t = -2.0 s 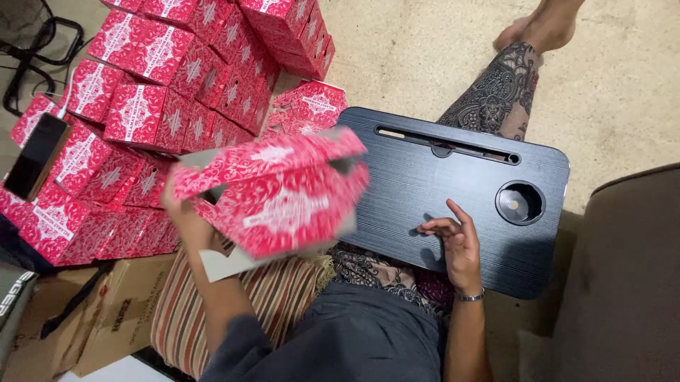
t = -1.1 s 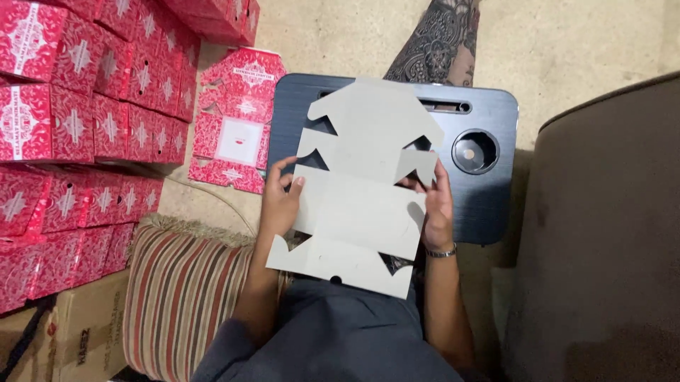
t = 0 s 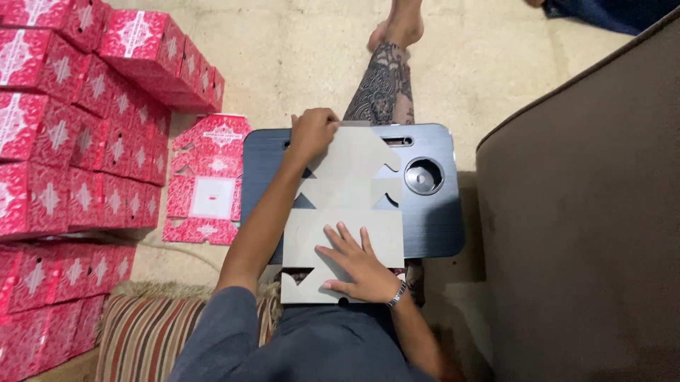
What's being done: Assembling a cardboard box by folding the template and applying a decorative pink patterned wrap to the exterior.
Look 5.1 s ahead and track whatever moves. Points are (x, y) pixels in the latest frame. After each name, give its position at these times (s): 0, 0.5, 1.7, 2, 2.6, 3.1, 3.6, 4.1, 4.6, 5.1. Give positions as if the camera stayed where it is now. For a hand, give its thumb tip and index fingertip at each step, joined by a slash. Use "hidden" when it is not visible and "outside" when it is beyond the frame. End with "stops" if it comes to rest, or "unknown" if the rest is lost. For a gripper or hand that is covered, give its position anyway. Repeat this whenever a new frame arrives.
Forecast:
pink patterned cardboard box template: (345, 210) (347, 213) (346, 222) (347, 224) (346, 224) (352, 217) (353, 213) (351, 207) (358, 231) (357, 230)
left hand: (338, 125)/(338, 120) (342, 217)/(339, 215) (342, 208)/(330, 176) (344, 212)/(333, 178) (336, 230)/(326, 196) (335, 217)/(321, 187) (333, 207)/(319, 184) (314, 176)/(317, 173) (319, 233)/(322, 231) (314, 252)/(322, 244)
right hand: (320, 286)/(316, 250) (330, 264)/(329, 236) (370, 191)/(366, 172) (372, 194)/(371, 174) (372, 192)/(372, 173) (345, 300)/(326, 259) (365, 266)/(340, 253) (353, 253)/(346, 243) (352, 268)/(340, 257) (338, 322)/(321, 306)

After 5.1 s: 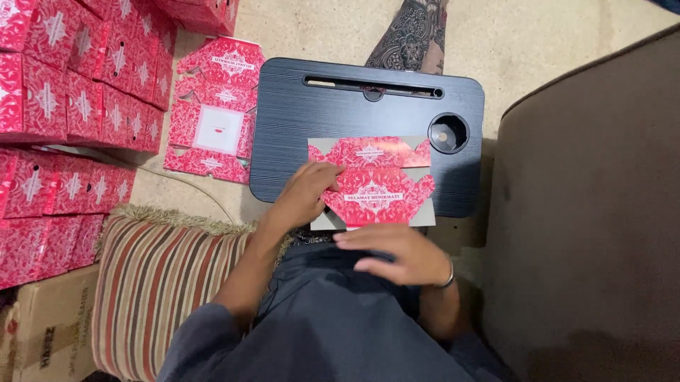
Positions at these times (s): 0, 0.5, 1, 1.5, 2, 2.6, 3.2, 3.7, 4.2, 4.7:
pink patterned cardboard box template: (372, 183) (369, 180) (366, 174) (365, 176) (366, 180) (368, 175) (366, 175) (365, 175) (367, 179) (368, 168)
left hand: (324, 199)/(334, 192) (334, 173)/(349, 148) (353, 154)/(352, 127) (347, 155)/(352, 128) (313, 157)/(336, 124) (324, 161)/(334, 141) (350, 155)/(352, 130) (354, 155)/(352, 130) (312, 165)/(318, 125) (313, 127)/(324, 127)
right hand: (353, 264)/(338, 246) (339, 179)/(344, 148) (357, 155)/(357, 134) (384, 154)/(384, 136) (404, 167)/(410, 136) (426, 173)/(421, 141) (360, 162)/(351, 134) (396, 167)/(387, 138) (420, 177)/(420, 146) (424, 133)/(422, 128)

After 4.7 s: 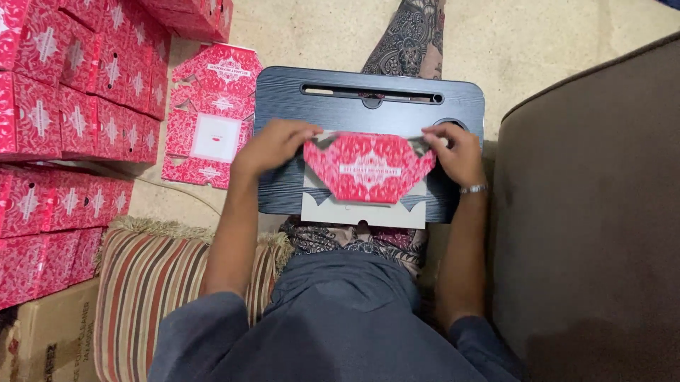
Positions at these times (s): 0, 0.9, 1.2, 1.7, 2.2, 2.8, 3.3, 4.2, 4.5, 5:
pink patterned cardboard box template: (368, 173) (371, 132) (368, 135) (365, 129) stops
left hand: (311, 134)/(322, 133) (313, 98)/(309, 94) (360, 242)/(369, 187) (354, 188)/(354, 177) (339, 195)/(356, 160) (352, 191)/(354, 159) (323, 197)/(347, 162) (335, 188)/(343, 162) stops
right hand: (424, 136)/(422, 131) (429, 109)/(443, 102) (359, 241)/(368, 179) (380, 187)/(377, 165) (366, 181)/(372, 177) (359, 192)/(364, 199) (390, 192)/(395, 203) (355, 191)/(357, 202) (344, 191)/(350, 200) (389, 194)/(392, 204)

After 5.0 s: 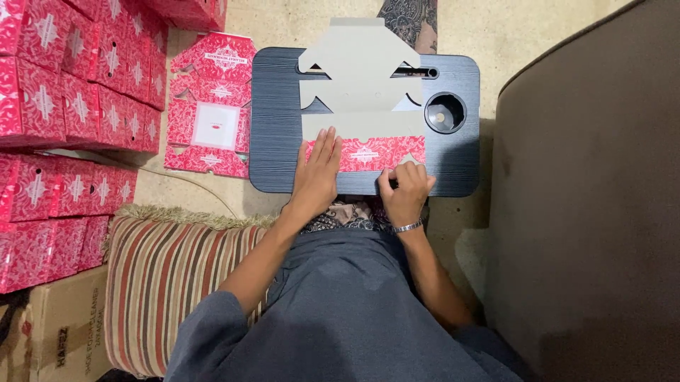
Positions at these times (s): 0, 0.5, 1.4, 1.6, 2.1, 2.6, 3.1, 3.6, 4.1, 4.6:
pink patterned cardboard box template: (361, 106) (367, 88) (353, 93) (352, 94) (352, 94) (350, 95) (350, 94) (354, 98) (360, 106) (354, 106)
left hand: (334, 169)/(341, 140) (342, 146)/(357, 145) (379, 158)/(371, 128) (377, 158)/(381, 149) (377, 163)/(380, 149) (376, 164)/(378, 151) (376, 164)/(378, 150) (376, 174)/(380, 160) (370, 185)/(382, 175) (366, 183)/(389, 131)
right hand: (387, 171)/(391, 181) (379, 170)/(385, 172) (371, 173)/(380, 161) (373, 176)/(379, 161) (384, 186)/(382, 172) (381, 165)/(378, 151) (382, 167)/(379, 148) (395, 170)/(408, 151) (411, 160)/(420, 145) (376, 169)/(377, 164)

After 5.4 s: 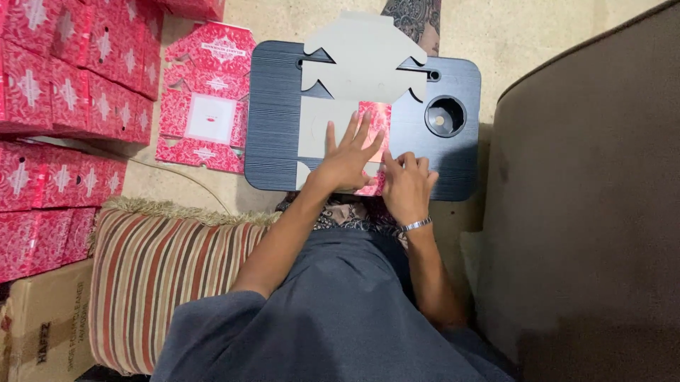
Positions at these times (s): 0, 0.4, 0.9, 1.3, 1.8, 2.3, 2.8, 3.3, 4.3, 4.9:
pink patterned cardboard box template: (353, 104) (353, 103) (352, 104) (351, 104) (350, 105) (351, 104) (348, 118) (351, 142) (354, 147) (357, 149)
left hand: (373, 181)/(381, 133) (369, 181)/(377, 130) (372, 183)/(377, 130) (372, 182)/(376, 130) (373, 181)/(377, 131) (373, 165)/(377, 133) (375, 182)/(376, 150) (367, 199)/(382, 167) (368, 186)/(375, 152) (368, 192)/(391, 135)
right hand: (385, 169)/(383, 156) (388, 152)/(384, 141) (389, 121)/(386, 109) (385, 140)/(383, 129) (362, 193)/(383, 158) (372, 191)/(380, 167) (385, 204)/(385, 185) (390, 233)/(389, 198) (383, 154)/(382, 143) (390, 174)/(392, 155)

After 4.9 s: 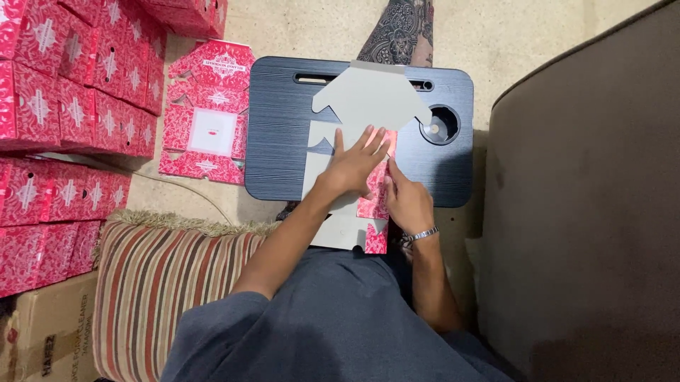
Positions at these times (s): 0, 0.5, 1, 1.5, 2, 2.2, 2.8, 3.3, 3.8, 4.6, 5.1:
pink patterned cardboard box template: (355, 157) (351, 162) (350, 161) (353, 163) (351, 163) (351, 172) stops
left hand: (367, 199)/(388, 143) (369, 206)/(386, 150) (370, 204)/(385, 148) (373, 205)/(385, 148) (372, 207)/(385, 151) (369, 216)/(385, 159) (363, 175)/(379, 166) (373, 167)/(386, 126) (391, 156)/(386, 129) (386, 151)/(388, 126) (384, 151)/(386, 126)
right hand: (388, 181)/(390, 162) (388, 185)/(387, 169) (390, 180)/(387, 163) (393, 155)/(390, 137) (393, 186)/(389, 167) (412, 161)/(420, 144) (409, 141)/(409, 126) (384, 147)/(383, 140) (391, 164)/(388, 146) (399, 117)/(393, 98) (393, 153)/(388, 138)

